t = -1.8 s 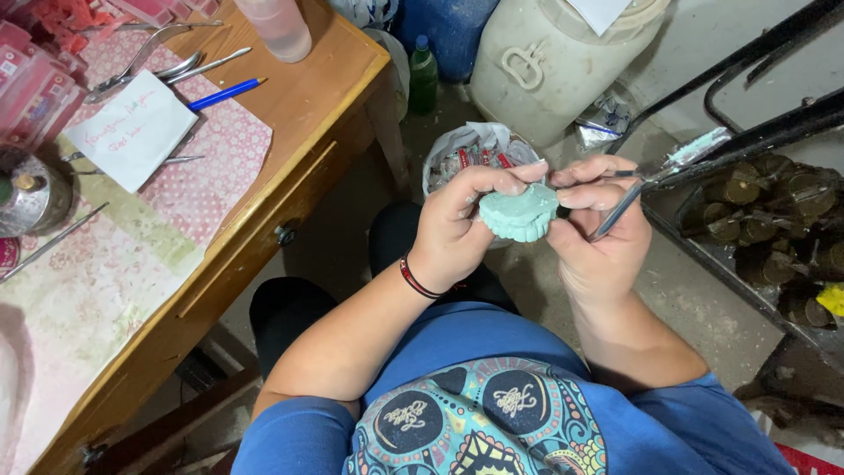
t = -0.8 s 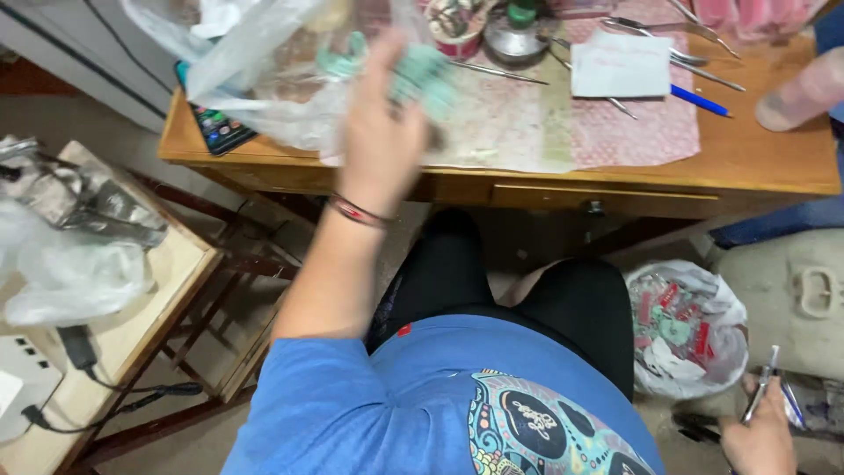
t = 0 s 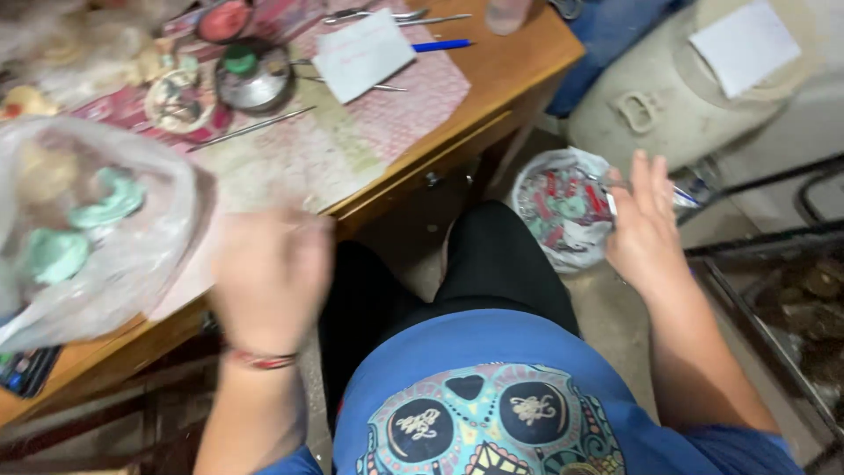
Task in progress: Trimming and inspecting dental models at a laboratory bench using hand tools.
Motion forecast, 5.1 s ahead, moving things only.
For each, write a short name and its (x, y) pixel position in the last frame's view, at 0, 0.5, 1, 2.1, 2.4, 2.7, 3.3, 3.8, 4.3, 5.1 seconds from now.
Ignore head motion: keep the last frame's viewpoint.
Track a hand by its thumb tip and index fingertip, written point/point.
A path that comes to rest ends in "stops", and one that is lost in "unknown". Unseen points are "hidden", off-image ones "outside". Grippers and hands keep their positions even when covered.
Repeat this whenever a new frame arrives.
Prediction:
steel cutting pliers: (632, 196) (623, 187) (642, 194) (613, 175) (609, 171) (636, 181) (656, 208) (502, 188) (304, 292) hidden
wooden desk drawer: (425, 168) (425, 168) (425, 168) (425, 168) (425, 168) (425, 168) (425, 168) (425, 168) (446, 191) (463, 216)
left hand: (313, 223)/(305, 222) (483, 237)/(457, 186) (656, 205)/(642, 192) (603, 190)/(591, 193) (599, 187)/(588, 191) (628, 186)/(628, 189) (647, 198)/(653, 206) (494, 201)/(507, 193) (271, 288)/(306, 275) (490, 194)/(475, 184)
right hand: (623, 233)/(614, 180) (649, 219)/(632, 162) (605, 241)/(630, 196) (682, 195)/(671, 156) (659, 203)/(659, 193) (669, 161)/(653, 167) (669, 150)/(674, 144) (506, 184)/(501, 179) (473, 261)/(460, 234) (502, 306)/(494, 281)

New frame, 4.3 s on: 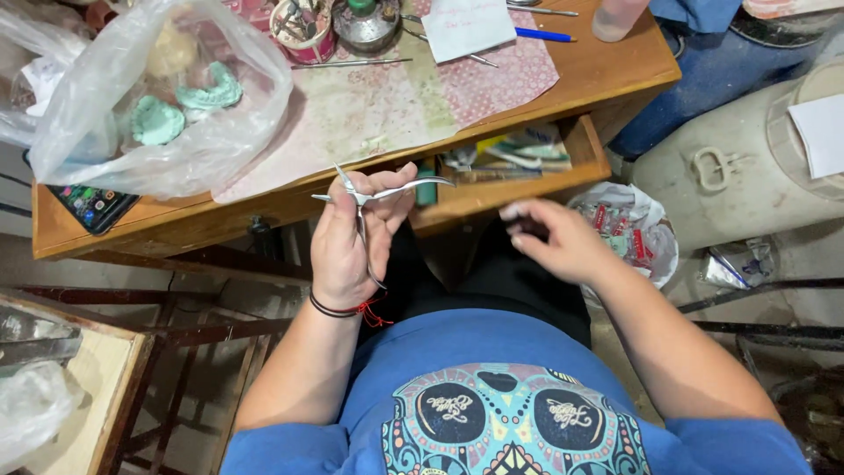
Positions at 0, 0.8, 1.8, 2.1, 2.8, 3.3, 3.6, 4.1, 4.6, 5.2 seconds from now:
steel cutting pliers: (363, 205) hidden (539, 170) (542, 179) (542, 140) (483, 133) (463, 145) (644, 157) (740, 182) (731, 177)
wooden desk drawer: (508, 172) (515, 202) (500, 227) stops
yellow utility knife: hidden hidden hidden hidden (528, 167) (504, 186) (496, 200) (741, 188) (773, 226) (799, 226)
left hand: (337, 190)/(369, 190) (550, 186)/(537, 173) (566, 169)/(555, 129) (567, 172)/(558, 131) (548, 203)/(534, 126) (480, 157)/(490, 118) (458, 162)/(474, 139) (622, 169)/(640, 151) (721, 193)/(717, 194) (714, 182)/(708, 183)
right hand: (513, 244)/(508, 216) (528, 294)/(526, 269) (516, 205)/(522, 139) (513, 217)/(517, 158) (556, 143)/(535, 132) (507, 180)/(509, 150) (506, 197)/(497, 186) (737, 220)/(737, 190) (756, 251)/(773, 223) (773, 252)/(782, 226)

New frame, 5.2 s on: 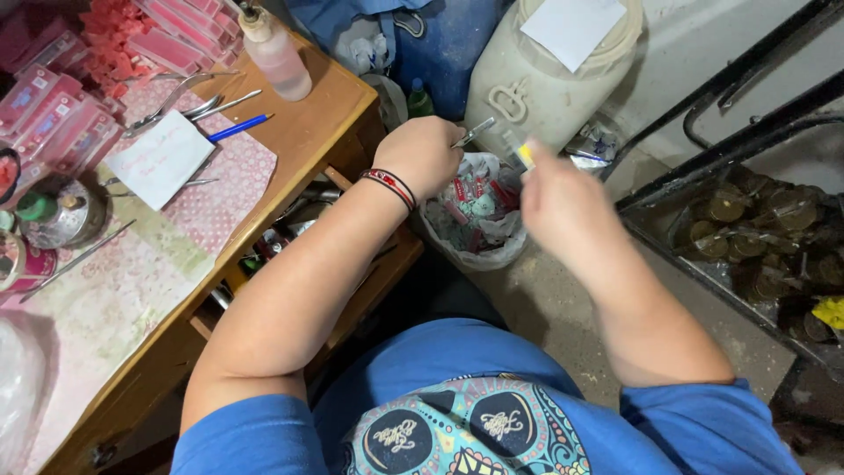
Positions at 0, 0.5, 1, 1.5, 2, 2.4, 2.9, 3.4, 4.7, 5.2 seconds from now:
steel cutting pliers: (468, 135) (469, 137) (476, 145) (492, 132) (460, 120) (466, 125) (465, 120) (461, 116) (199, 210) hidden
yellow utility knife: (525, 154) (520, 138) (540, 161) (522, 170) (527, 139) (500, 150) (516, 127) (514, 134) (303, 207) (324, 296)
left hand: (457, 148)/(460, 146) (455, 156)/(455, 154) (473, 158)/(474, 166) (492, 149)/(476, 115) (463, 137)/(460, 159) (461, 139)/(449, 154) (456, 139)/(449, 144) (463, 135)/(446, 155) (225, 228)/(249, 229) (299, 250)/(302, 251)
right hand: (523, 184)/(523, 154) (528, 161)/(533, 149) (517, 167)/(521, 174) (474, 186)/(497, 182) (520, 151)/(526, 141) (505, 169)/(508, 152) (512, 149)/(520, 135) (510, 160)/(522, 142) (271, 233)/(282, 226) (321, 321)/(322, 283)

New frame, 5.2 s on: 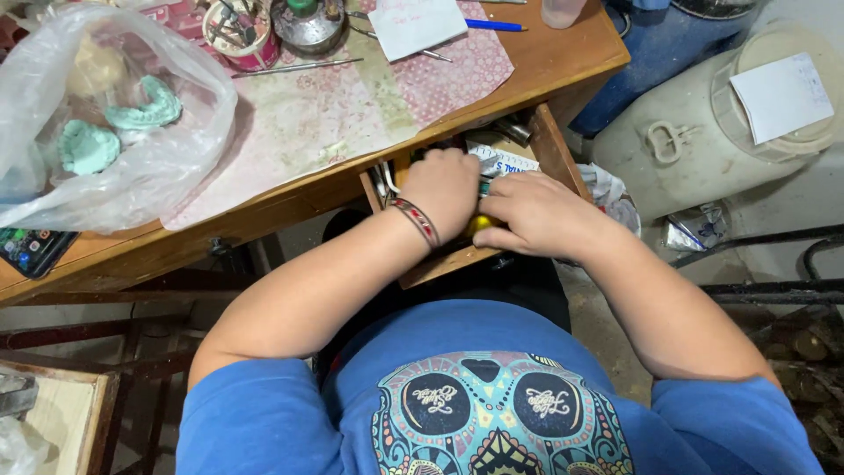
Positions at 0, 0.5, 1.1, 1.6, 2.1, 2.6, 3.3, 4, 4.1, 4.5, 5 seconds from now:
wooden desk drawer: (475, 211) (473, 176) hidden hidden hidden hidden (447, 155) stops
yellow utility knife: (483, 222) (480, 171) hidden hidden hidden hidden hidden hidden hidden hidden hidden
white handwritten paper note: (418, 25) (418, 25) outside (217, 152) (153, 144) (96, 138) hidden hidden hidden hidden hidden
clear plastic bag: (112, 121) (112, 121) (112, 121) (123, 134) (102, 135) (121, 137) (49, 84) (61, 94) stops
left hand: (471, 171)/(466, 174) (434, 133)/(431, 127) (403, 65)/(402, 19) (94, 168)/(104, 154) (44, 203)/(34, 164) (145, 268)/(41, 208) (72, 112)/(78, 78) (97, 201)/(21, 107) (117, 175)/(49, 124) (283, 139)/(291, 125) (290, 160)/(274, 52)
right hand: (474, 241)/(482, 210) (479, 193)/(507, 129) (435, 130)/(466, 53) (237, 139)/(191, 141) (120, 149)/(133, 147) (264, 121)/(224, 100) (158, 151)/(89, 96) (520, 110)/(558, 53) (617, 94)/(626, 124) (642, 208)/(649, 219) (509, 157)/(508, 58)

